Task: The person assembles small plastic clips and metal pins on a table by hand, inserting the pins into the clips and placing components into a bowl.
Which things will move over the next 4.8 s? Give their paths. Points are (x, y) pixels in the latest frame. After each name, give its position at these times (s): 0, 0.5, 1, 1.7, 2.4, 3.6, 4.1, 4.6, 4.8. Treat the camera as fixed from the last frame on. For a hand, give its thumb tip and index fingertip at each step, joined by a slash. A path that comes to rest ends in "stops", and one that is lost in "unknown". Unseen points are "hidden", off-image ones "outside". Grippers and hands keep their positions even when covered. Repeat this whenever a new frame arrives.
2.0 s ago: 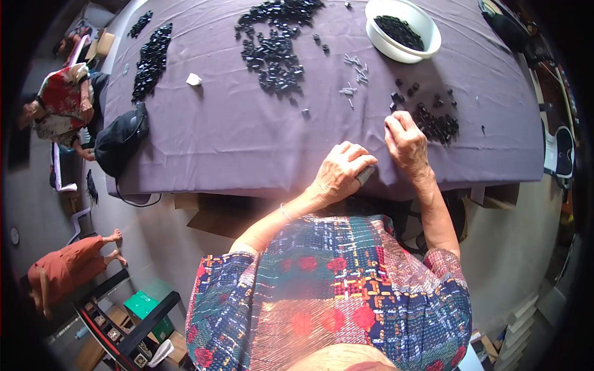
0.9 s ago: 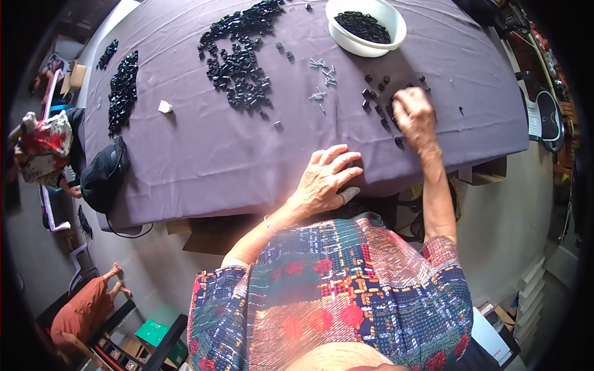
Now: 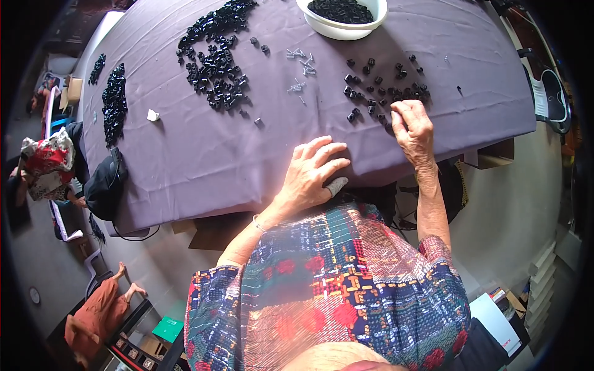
small black plastic clip: (352, 117) (352, 117) (351, 105) (349, 91) hidden hidden hidden hidden hidden
left hand: (340, 182)/(345, 163) (340, 142)/(343, 123) (353, 118)/(355, 110) (352, 124)/(357, 115) (343, 10)/(346, 1) (350, 108)/(351, 100) (340, 105)/(341, 97) (354, 119)/(356, 111) (352, 120)/(355, 108)
right hand: (396, 114)/(395, 103) (382, 128)/(385, 112) (379, 120)/(379, 109) (386, 122)/(386, 117) (384, 126)/(387, 118) (372, 121)/(375, 111) (401, 86)/(403, 80) (401, 78)/(400, 73) (401, 89)/(397, 83)

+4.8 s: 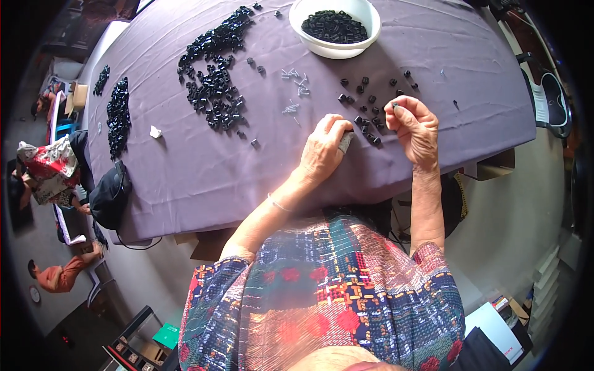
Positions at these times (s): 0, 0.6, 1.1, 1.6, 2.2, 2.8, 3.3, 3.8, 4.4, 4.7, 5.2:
small black plastic clip: (394, 106) (351, 136) (298, 158) hidden hidden hidden hidden hidden hidden hidden hidden
small black plastic clip: hidden hidden (341, 128) (341, 128) (341, 128) (351, 127) (343, 73) hidden hidden hidden hidden
left hand: (347, 139)/(349, 128) (341, 143)/(345, 138) (296, 164)/(295, 159) (240, 135)/(237, 130) (344, 143)/(340, 122) (346, 135)/(349, 127) (340, 78)/(342, 70) (337, 91)/(340, 79) (343, 112)/(346, 102) (340, 94)/(343, 87) (335, 69)/(338, 57)
right hand: (395, 108)/(391, 101) (355, 142)/(357, 132) (315, 175)/(308, 162) (402, 127)/(402, 120) (368, 138)/(372, 125) (374, 138)/(378, 128) stops

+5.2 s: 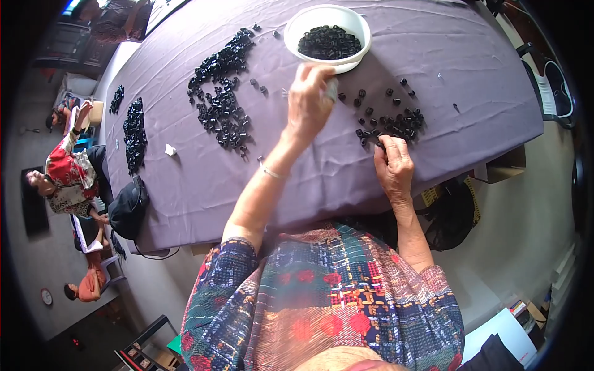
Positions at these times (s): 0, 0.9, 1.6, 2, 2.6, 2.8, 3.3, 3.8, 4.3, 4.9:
small black plastic clip: hidden hidden (366, 133) (368, 121) (370, 100) (360, 38) hidden hidden hidden hidden
small black plastic clip: (362, 94) (362, 94) (362, 94) (362, 94) (362, 94) (362, 94) (362, 94) hidden hidden (346, 23)
left hand: (332, 84)/(333, 72) (361, 171)/(357, 148) (353, 165)/(352, 153) (349, 160)/(351, 153) stops
right hand: (380, 147)/(381, 136) (363, 51)/(361, 36) (372, 140)/(370, 126) (360, 139)/(360, 128) (372, 101)/(372, 95) (361, 44)/(360, 35) (365, 45)/(368, 37) (361, 96)/(369, 88) (367, 101)/(364, 91) (354, 29)/(343, 14)

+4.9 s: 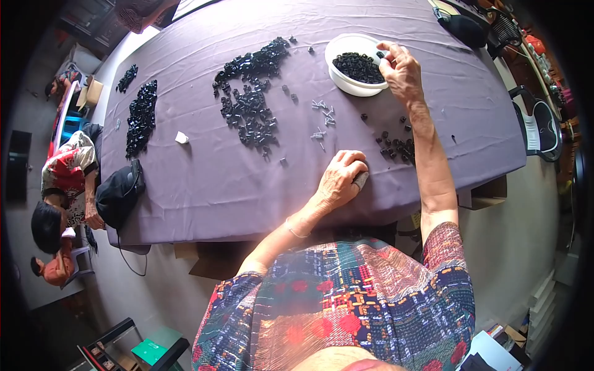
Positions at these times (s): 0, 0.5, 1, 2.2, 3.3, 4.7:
small black plastic clip: (379, 140) (379, 140) (379, 136) (382, 60) hidden hidden
right hand: (384, 61)/(378, 46) (394, 99)/(390, 92) (380, 142)/(380, 131) (385, 63)/(384, 54) (375, 141)/(376, 135) (386, 158)/(387, 146)

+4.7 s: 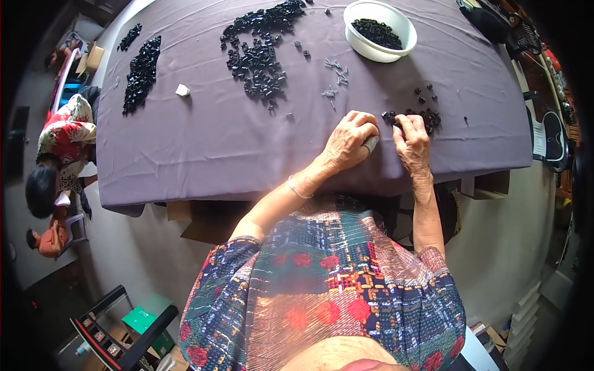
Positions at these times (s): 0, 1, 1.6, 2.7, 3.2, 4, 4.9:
right hand: (396, 128)/(398, 115) (395, 124)/(394, 116) (410, 78)/(413, 76) (390, 115)/(385, 99) (388, 116)/(386, 108) (408, 36)/(407, 28) (405, 41)/(403, 32)

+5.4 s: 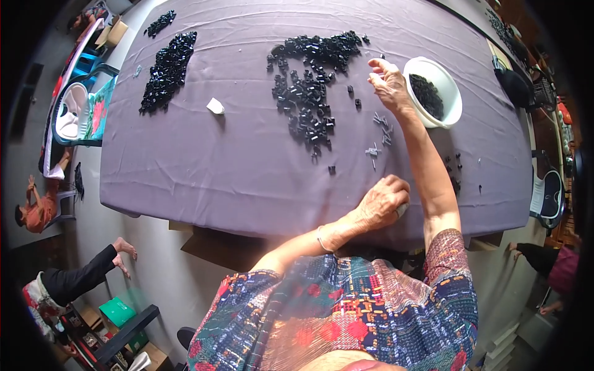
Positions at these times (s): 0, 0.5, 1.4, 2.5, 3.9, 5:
left hand: (401, 206)/(404, 201) (406, 211)/(406, 204) (404, 208)/(406, 204) (394, 204)/(400, 200) (415, 188)/(421, 182) (426, 170)/(430, 170)
right hand: (371, 75)/(369, 63) (369, 54)/(367, 51) (373, 132)/(374, 130) (433, 185)/(437, 174) (428, 187)/(434, 180) (431, 187)/(435, 183)

